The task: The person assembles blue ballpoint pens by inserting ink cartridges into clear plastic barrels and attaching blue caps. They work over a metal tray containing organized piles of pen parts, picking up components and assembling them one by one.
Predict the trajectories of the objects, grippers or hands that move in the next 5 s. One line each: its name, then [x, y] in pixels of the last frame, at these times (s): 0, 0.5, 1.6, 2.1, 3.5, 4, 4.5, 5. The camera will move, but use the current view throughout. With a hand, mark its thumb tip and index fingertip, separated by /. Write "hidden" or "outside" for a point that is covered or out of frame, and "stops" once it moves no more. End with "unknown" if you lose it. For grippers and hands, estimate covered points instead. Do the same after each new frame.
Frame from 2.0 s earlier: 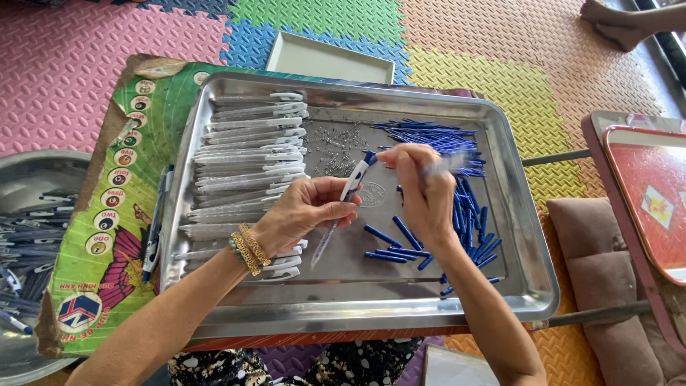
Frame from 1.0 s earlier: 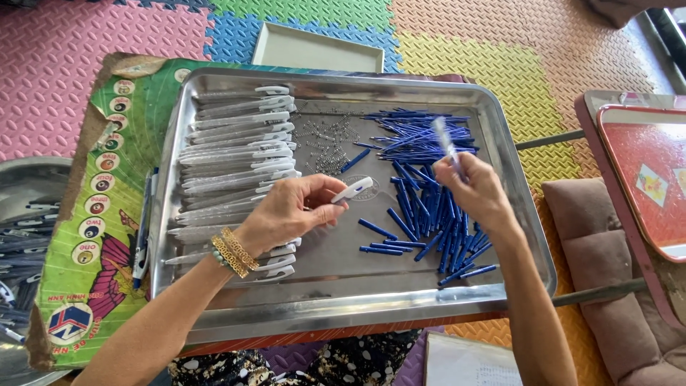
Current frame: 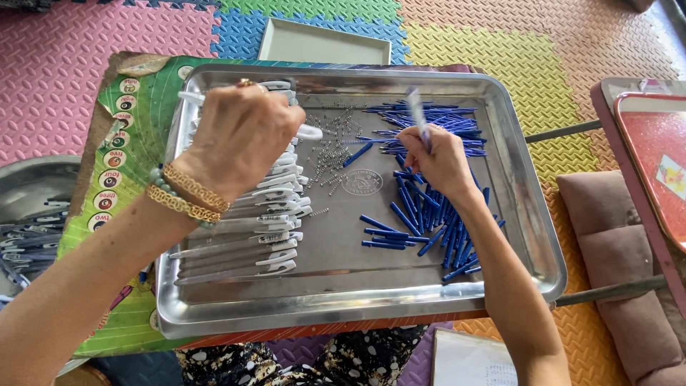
white and blue ballpoint pen: [420, 123] [411, 138] [466, 106] [451, 112] [343, 186] [442, 159] [419, 180] [413, 178]
clear pen with white clip: [249, 115] [230, 251] stops
clear pen with white clip: [147, 239] [147, 239] [147, 239] [146, 206] [298, 149] [315, 182] [327, 194] [328, 196]
left hand: [255, 141]/[271, 138] [246, 249]/[251, 224] [155, 214]/[141, 179] [151, 228]/[149, 211] [314, 155]/[286, 109] [320, 170]/[325, 146] [338, 194]/[348, 170] [343, 198]/[347, 173]
right hand: [405, 142]/[396, 136] [407, 143]/[403, 151] [464, 110]/[466, 97] [449, 119]/[452, 108] [350, 199]/[332, 173] [383, 158]/[362, 177] [348, 182]/[352, 175] [342, 186]/[346, 179]

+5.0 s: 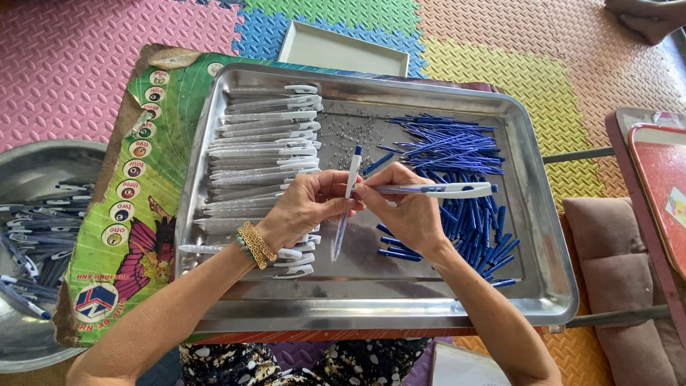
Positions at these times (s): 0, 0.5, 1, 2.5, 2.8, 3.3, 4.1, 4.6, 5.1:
white and blue ballpoint pen: [429, 190] [393, 241] [418, 154] [427, 146] [421, 141] [451, 130] [432, 144] [489, 116] [498, 110]
clear pen with white clip: [346, 202] [341, 203] [348, 225] [316, 143] [309, 152] [294, 136] hidden hidden hidden
left hand: [359, 204]/[363, 180] [357, 198]/[359, 179] [358, 226]/[374, 197] [324, 159]/[340, 163] [306, 153]/[326, 156] [291, 140]/[300, 140] [320, 202]/[323, 181] [338, 163]/[338, 159] [162, 216]/[168, 181]
right hand: [358, 193]/[363, 186] [351, 199]/[351, 199] [378, 163]/[370, 177] [401, 165]/[394, 173] [398, 161]/[388, 156] [427, 149]/[424, 148] [416, 157]/[411, 158] [478, 128]/[477, 125] [485, 117]/[479, 112]

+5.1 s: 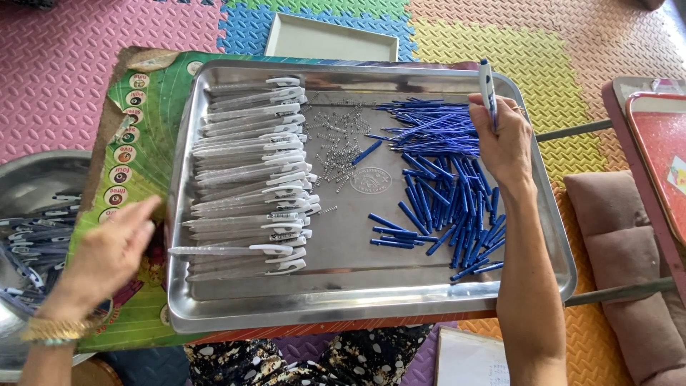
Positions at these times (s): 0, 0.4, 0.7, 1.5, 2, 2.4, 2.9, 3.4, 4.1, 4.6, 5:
white and blue ballpoint pen: [489, 96] [487, 100] [484, 99] [454, 151] [448, 171] [435, 173] [377, 238] [422, 132] [464, 149] [414, 136] [431, 126]
clear pen with white clip: hidden hidden [165, 196] [246, 159] [343, 180] [341, 183] [333, 190] [341, 203] [343, 201] [313, 162] [284, 125]
left hand: [152, 230]/[156, 194] [165, 254]/[166, 213] [161, 235]/[168, 196] [255, 166]/[255, 141] [352, 191]/[355, 165] [356, 191]/[358, 164] [348, 189]/[346, 172] [353, 208]/[364, 188] [348, 214]/[357, 187] [359, 161]/[364, 166] [304, 139]/[313, 145]
right hand: [475, 106]/[469, 100] [471, 110]/[463, 104] [468, 111]/[459, 107] [385, 158]/[388, 148] [360, 170]/[373, 160] [358, 173]/[366, 170] [343, 195]/[345, 198] [380, 154]/[359, 148] [459, 169]/[455, 170] [390, 142]/[368, 151] [397, 156]/[389, 155]

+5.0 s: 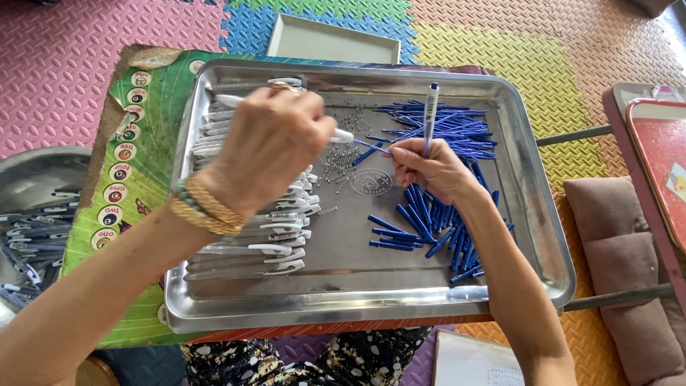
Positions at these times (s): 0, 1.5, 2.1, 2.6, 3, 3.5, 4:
white and blue ballpoint pen: [430, 123] [449, 115] [449, 115] [447, 120] [445, 120] stops
left hand: [304, 133]/[312, 139] [169, 173]/[169, 114] [174, 187]/[187, 134] [178, 174]/[194, 125] [178, 171]/[173, 92] [183, 186]/[181, 117] [161, 254]/[158, 170]
right hand: [395, 153]/[387, 152] [446, 126]/[448, 101] [446, 126]/[449, 97] [446, 129]/[449, 102] [445, 130]/[448, 102] [442, 129]/[445, 101] [438, 129]/[443, 100]

